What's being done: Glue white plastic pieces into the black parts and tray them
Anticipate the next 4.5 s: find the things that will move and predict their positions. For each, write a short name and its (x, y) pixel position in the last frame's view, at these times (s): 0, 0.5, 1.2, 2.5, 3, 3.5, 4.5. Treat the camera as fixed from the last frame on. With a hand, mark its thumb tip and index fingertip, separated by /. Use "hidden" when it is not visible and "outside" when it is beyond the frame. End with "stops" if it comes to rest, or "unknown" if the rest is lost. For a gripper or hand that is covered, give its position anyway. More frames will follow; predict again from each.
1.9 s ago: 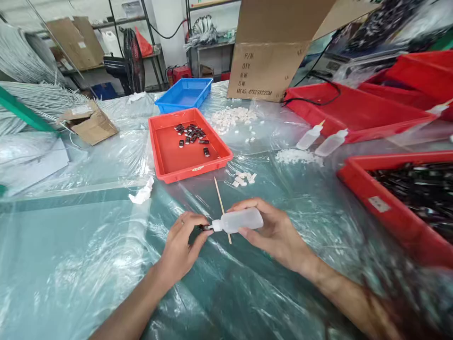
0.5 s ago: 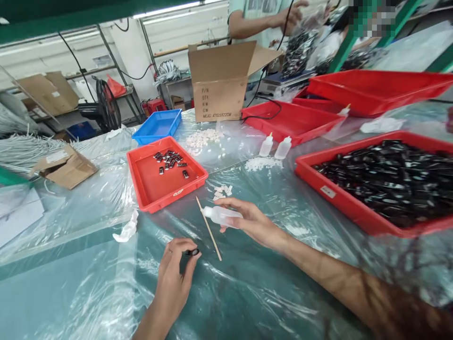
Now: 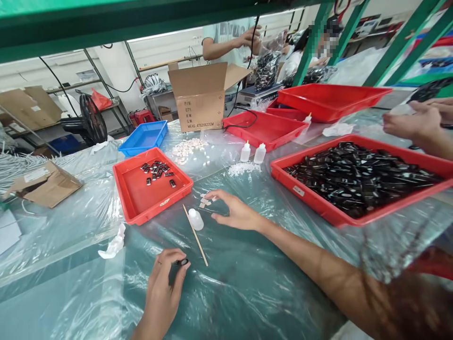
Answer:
small black plastic part: (183, 262) (183, 267) (190, 272) (192, 281) (191, 280) (191, 273) (190, 269)
left hand: (185, 264)/(185, 260) (190, 270)/(190, 265) (195, 275)/(197, 272) (203, 282)/(199, 287) (200, 280)/(198, 284) (202, 281)/(197, 275) (192, 273)/(194, 270)
right hand: (213, 214)/(206, 198) (221, 201)/(217, 205) (199, 267)/(191, 272) unknown

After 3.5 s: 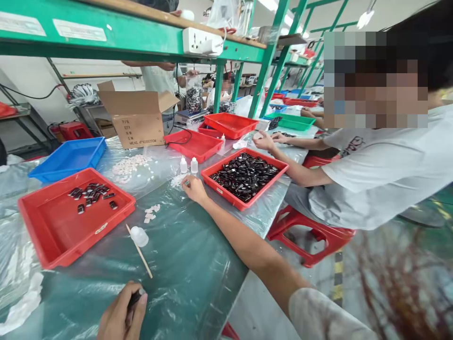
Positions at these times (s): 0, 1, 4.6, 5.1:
left hand: (146, 300)/(142, 297) (134, 296)/(138, 292) outside outside/(103, 327)
right hand: (178, 183)/(181, 186) (136, 287)/(137, 292) (225, 178)/(229, 178) (181, 228)/(175, 227)

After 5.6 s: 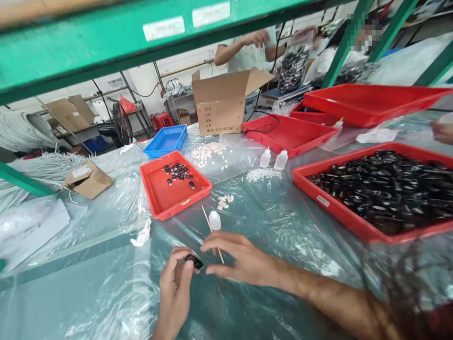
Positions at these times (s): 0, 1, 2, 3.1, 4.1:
translucent glue bottle: (214, 221) (215, 251) (218, 250) (227, 238) (222, 252)
left hand: (190, 262)/(195, 259) (193, 258)/(195, 252) (196, 258)/(200, 254) (199, 264)/(202, 259) (198, 259)/(198, 257)
right hand: (208, 272)/(203, 254) (219, 256)/(209, 246) (221, 258)/(213, 246) (226, 237)/(221, 236) (220, 258)/(216, 247)

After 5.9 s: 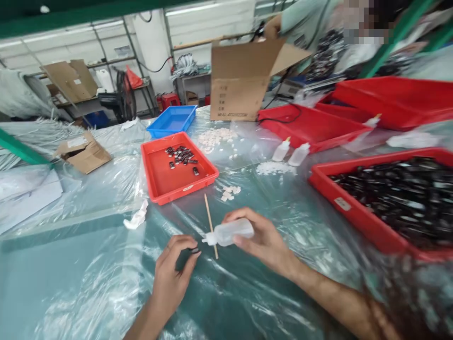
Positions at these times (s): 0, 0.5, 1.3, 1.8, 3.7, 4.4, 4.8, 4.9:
translucent glue bottle: (230, 232) (226, 209) (223, 213) stops
small black plastic part: (195, 250) (199, 249) (204, 261) (206, 266) (195, 258) (202, 265) (202, 268) (204, 272)
small white plastic piece: hidden hidden (244, 185) (211, 260) (200, 255) hidden hidden hidden
left hand: (197, 252)/(195, 250) (206, 256)/(198, 245) (209, 265)/(208, 256) (211, 272)/(209, 263) (200, 260)/(199, 257) (207, 267)/(207, 263) (207, 272)/(207, 267) (208, 274)/(207, 269)
right hand: (228, 238)/(227, 228) (227, 215)/(223, 204) (245, 184)/(245, 187) (217, 265)/(213, 267) (219, 237)/(220, 238) (216, 259)/(213, 264) (221, 270)/(209, 274) (221, 274)/(209, 280)

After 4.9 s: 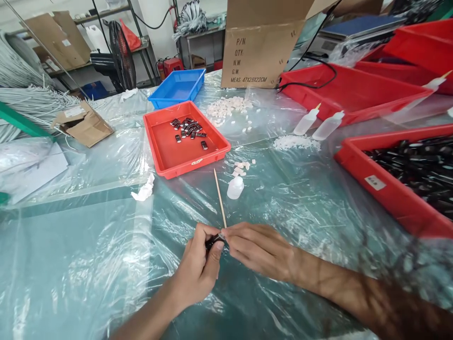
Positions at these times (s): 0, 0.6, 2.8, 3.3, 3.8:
right hand: (233, 244)/(221, 250) (234, 252)/(223, 257) (369, 111)/(341, 109) (429, 140)/(418, 140) (225, 276)/(220, 275)

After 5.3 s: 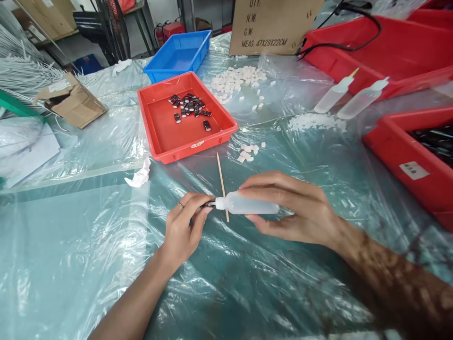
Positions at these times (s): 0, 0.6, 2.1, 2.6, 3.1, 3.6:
translucent glue bottle: (248, 203) (246, 205) (246, 192) (246, 210) (248, 213) (244, 217)
left hand: (207, 207)/(215, 200) (206, 207)/(216, 201) (209, 206)/(206, 199) (207, 207)/(205, 206) (205, 208)/(208, 209) (207, 209)/(210, 211)
right hand: (249, 208)/(234, 194) (250, 213)/(235, 196) (244, 199)/(237, 187) (246, 218)/(232, 205) (249, 221)/(233, 206) (252, 230)/(229, 228)

